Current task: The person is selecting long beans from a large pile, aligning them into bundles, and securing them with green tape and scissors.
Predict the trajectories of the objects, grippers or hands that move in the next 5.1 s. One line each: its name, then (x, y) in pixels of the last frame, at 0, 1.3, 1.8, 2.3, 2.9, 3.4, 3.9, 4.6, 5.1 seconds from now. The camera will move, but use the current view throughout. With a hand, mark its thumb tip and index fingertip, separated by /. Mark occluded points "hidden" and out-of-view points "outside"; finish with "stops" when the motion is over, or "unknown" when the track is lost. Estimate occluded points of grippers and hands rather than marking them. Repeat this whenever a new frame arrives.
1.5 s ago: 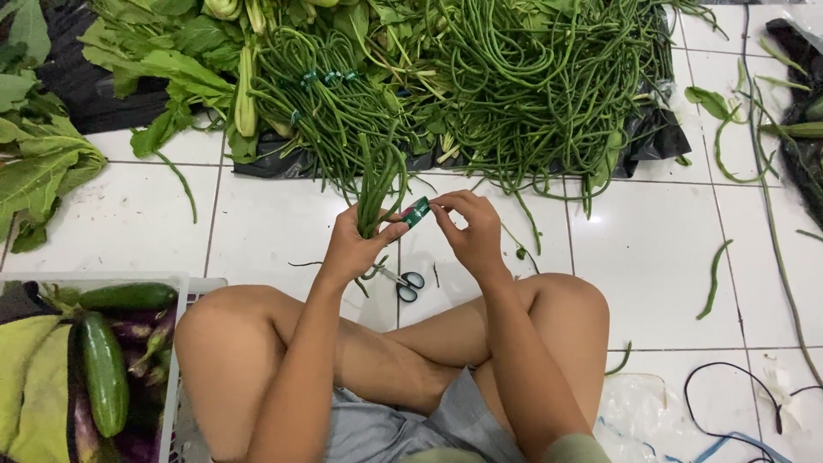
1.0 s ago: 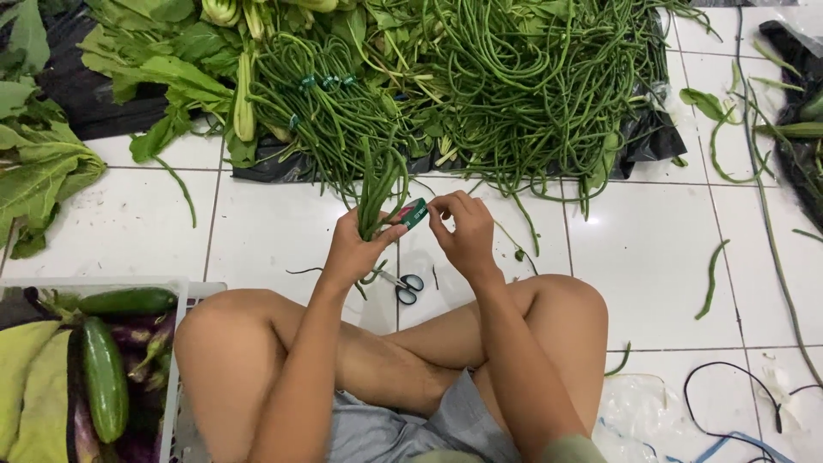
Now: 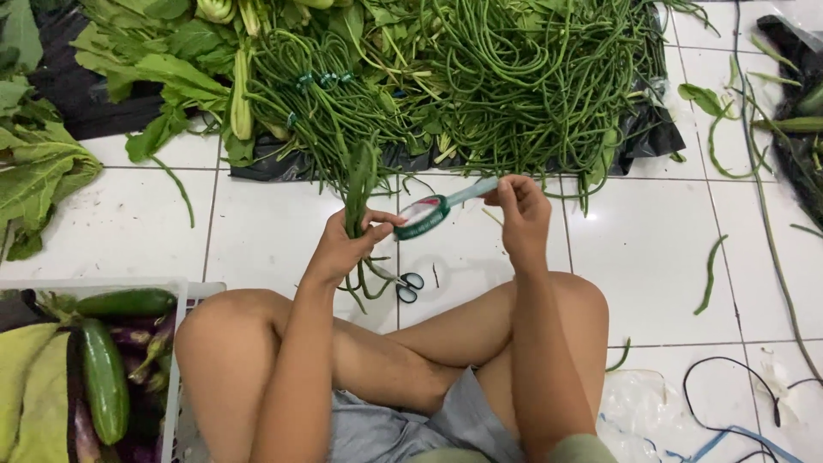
green tape roll: (420, 217) (413, 221) hidden hidden (412, 237) (405, 236) (415, 266) (425, 224) (411, 228)
bundle of long beans: (356, 212) (388, 217) (395, 221) (399, 229) (397, 221) (388, 212) (429, 253) (421, 280) (401, 259)
left hand: (391, 224)/(366, 232) (395, 226)/(384, 215) (394, 238)/(380, 200) (396, 241)/(391, 213) (398, 230)/(390, 213) (392, 209)/(389, 208) (415, 244)/(423, 251) (424, 282)/(418, 282) (410, 265)/(397, 252)
right hand: (503, 183)/(498, 185) (437, 205)/(436, 205) (402, 217)/(404, 215) (400, 212)/(399, 216) (435, 196)/(423, 196) (398, 226)/(395, 233) (420, 241)/(407, 243) (428, 203)/(410, 206) (415, 225)/(397, 221)

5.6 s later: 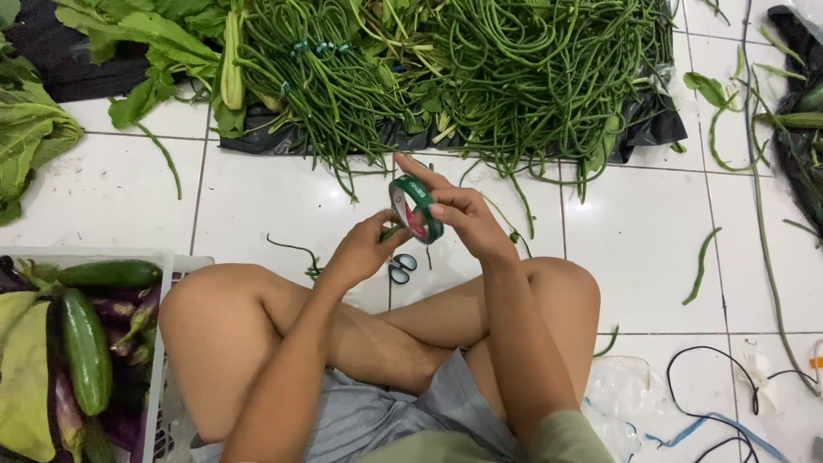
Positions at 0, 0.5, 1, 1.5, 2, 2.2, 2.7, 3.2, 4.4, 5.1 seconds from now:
green tape roll: (415, 210) (413, 206) (423, 204) (399, 199) (376, 206) (375, 200) (375, 193) (381, 188) (407, 197) (441, 262)
black-handled scissors: (397, 266) (397, 266) (397, 266) (397, 266) (390, 264) (389, 264) (410, 282) (409, 259) (399, 243) (394, 245)
bundle of long beans: (388, 233) (379, 193) (362, 187) (362, 188) (350, 191) (351, 190) (348, 189) (348, 188) (372, 196) (366, 189)
left hand: (405, 234)/(396, 230) (376, 201)/(381, 209) (375, 194)/(369, 197) (357, 176)/(360, 190) (349, 176)/(342, 196) (350, 178)/(345, 197) (341, 176)/(340, 194) (339, 178)/(342, 196) (366, 186)/(367, 206) (354, 181)/(364, 197)
right hand: (429, 212)/(410, 219) (422, 201)/(417, 224) (445, 197)/(438, 224) (430, 188)/(421, 190) (399, 277)/(410, 259) (399, 277)/(410, 262) (420, 293)/(427, 299) (421, 255)/(412, 280) (415, 238)/(394, 265) (399, 244)/(388, 270)

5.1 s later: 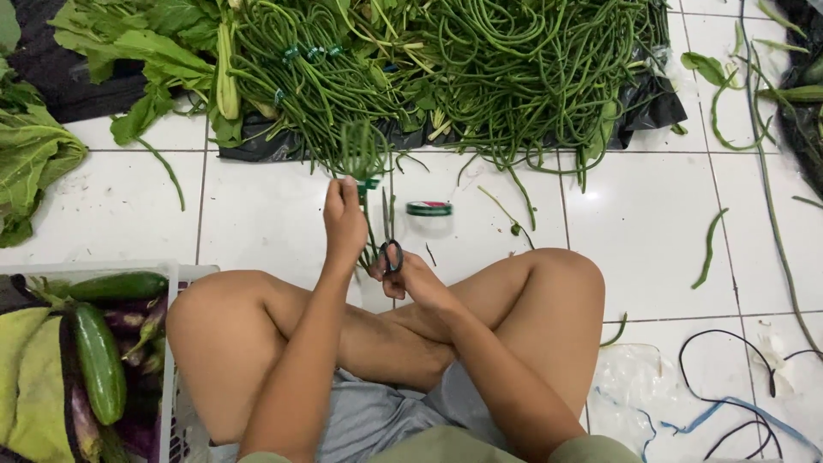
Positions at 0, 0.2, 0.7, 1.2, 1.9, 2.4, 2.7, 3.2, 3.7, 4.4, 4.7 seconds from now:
black-handled scissors: (388, 242) (384, 252) (382, 259) stops
bundle of long beans: (360, 188) (344, 181) (333, 191) (369, 193) (343, 51) (309, 30) stops
bundle of long beans: hidden hidden hidden hidden hidden hidden hidden hidden hidden (384, 154) (399, 162)
left hand: (346, 181)/(357, 196) (328, 170)/(342, 188) (347, 186)/(350, 194) (373, 189)/(386, 199) (347, 152)/(353, 154) (377, 167)/(375, 166) (412, 182)/(405, 182) (428, 196)/(419, 195) (412, 197)/(404, 152) (386, 166)/(394, 173) (372, 158)/(386, 170)
right hand: (393, 241)/(384, 268) (380, 258)/(390, 277) (389, 265)/(399, 263) (373, 252)/(366, 247) (351, 112)/(359, 101) (365, 157)/(369, 154) (434, 164)/(430, 167) (491, 102)/(505, 90) (431, 167)/(427, 167) (474, 94)/(483, 84) (493, 97)/(503, 85)

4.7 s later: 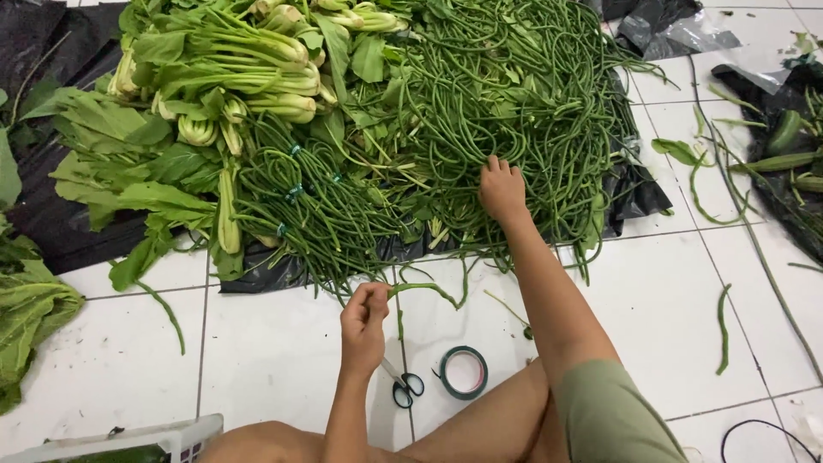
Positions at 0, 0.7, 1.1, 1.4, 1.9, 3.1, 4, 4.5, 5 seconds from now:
bundle of long beans: (409, 287) (371, 249) (365, 268) (361, 302) (375, 300) (395, 295) (381, 270) (383, 267) (393, 273)
left hand: (382, 289)/(396, 295) (352, 283)/(367, 282) (336, 287)/(351, 279) (315, 285)/(365, 273) (358, 315)/(386, 300) (393, 309)/(396, 330) (377, 292)/(383, 302) (368, 292)/(385, 300) (377, 289)/(393, 313)
right hand: (482, 186)/(490, 174) (460, 233)/(463, 233) (476, 261)/(470, 260) (469, 312)/(451, 315) (468, 377)/(462, 375) (420, 313)/(413, 287) (443, 233)/(439, 238) (466, 308)/(451, 303) (423, 273)/(419, 266)

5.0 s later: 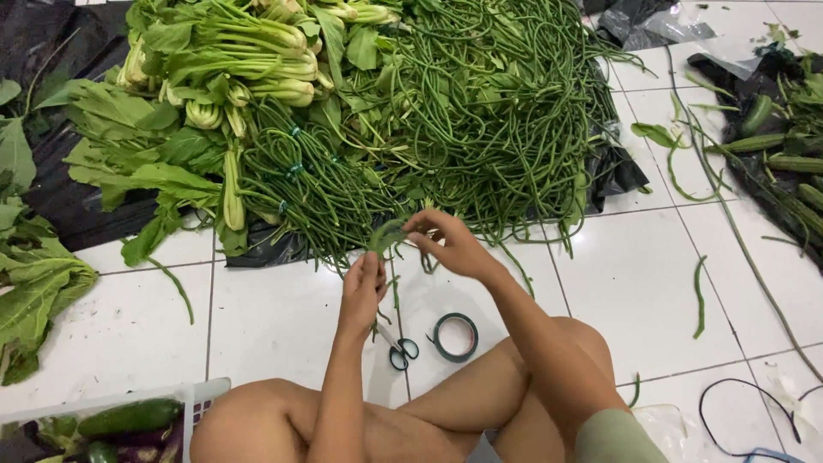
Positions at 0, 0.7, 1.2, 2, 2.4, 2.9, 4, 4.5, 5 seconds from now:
bundle of long beans: (385, 237) (366, 226) (368, 231) (410, 265) (409, 266) (400, 261) (407, 235) (414, 259) (404, 272)
left hand: (370, 251)/(384, 274) (357, 248)/(368, 270) (359, 246)/(370, 268) (399, 266)/(417, 288) (393, 272)/(410, 292) (376, 276)/(391, 293) (401, 277)/(406, 286) (448, 314)/(413, 274) (407, 294)/(402, 303)
right hand: (412, 237)/(408, 231) (431, 197)/(431, 182) (474, 166)/(468, 152) (485, 256)/(462, 243) (452, 260)/(447, 238) (426, 280)/(432, 303) (433, 266)/(418, 271) (429, 269)/(407, 261) (414, 301)/(412, 273)

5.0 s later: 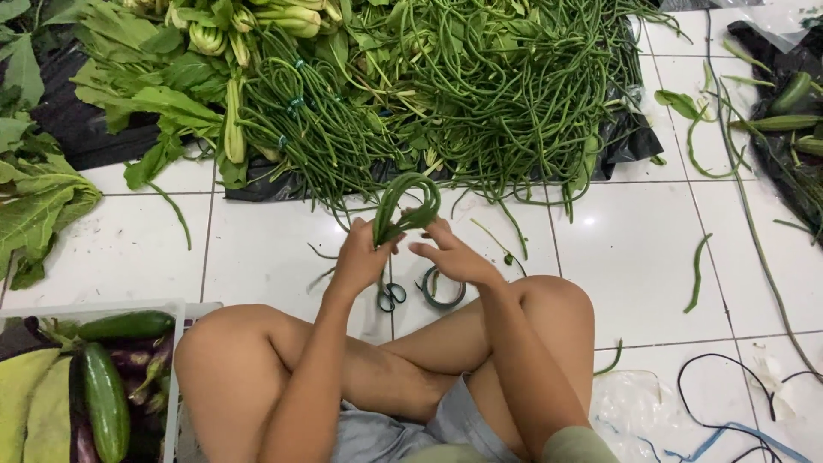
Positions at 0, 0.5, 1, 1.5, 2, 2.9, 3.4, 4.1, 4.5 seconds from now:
green tape roll: (442, 288) (443, 273) (445, 271) (439, 259) (403, 227) (389, 227) (370, 223) (392, 220) (397, 226)
bundle of long beans: (399, 216) (359, 213) (363, 213) (377, 218) (360, 216) (357, 221) (327, 221) (359, 218) (361, 220)
left hand: (400, 238)/(395, 247) (376, 225)/(368, 233) (382, 217)/(370, 241) (394, 223)/(386, 245) (383, 206)/(393, 217) (388, 217)/(380, 228) (355, 205)/(351, 219) (396, 224)/(385, 234) (396, 226)/(391, 230)
right hand: (405, 243)/(407, 218) (427, 288)/(434, 287) (426, 281)/(435, 282) (435, 252)/(448, 261) (402, 249)/(404, 242) (398, 238)/(404, 235) (443, 221)/(455, 204) (400, 248)/(395, 235) (402, 250)/(399, 249)

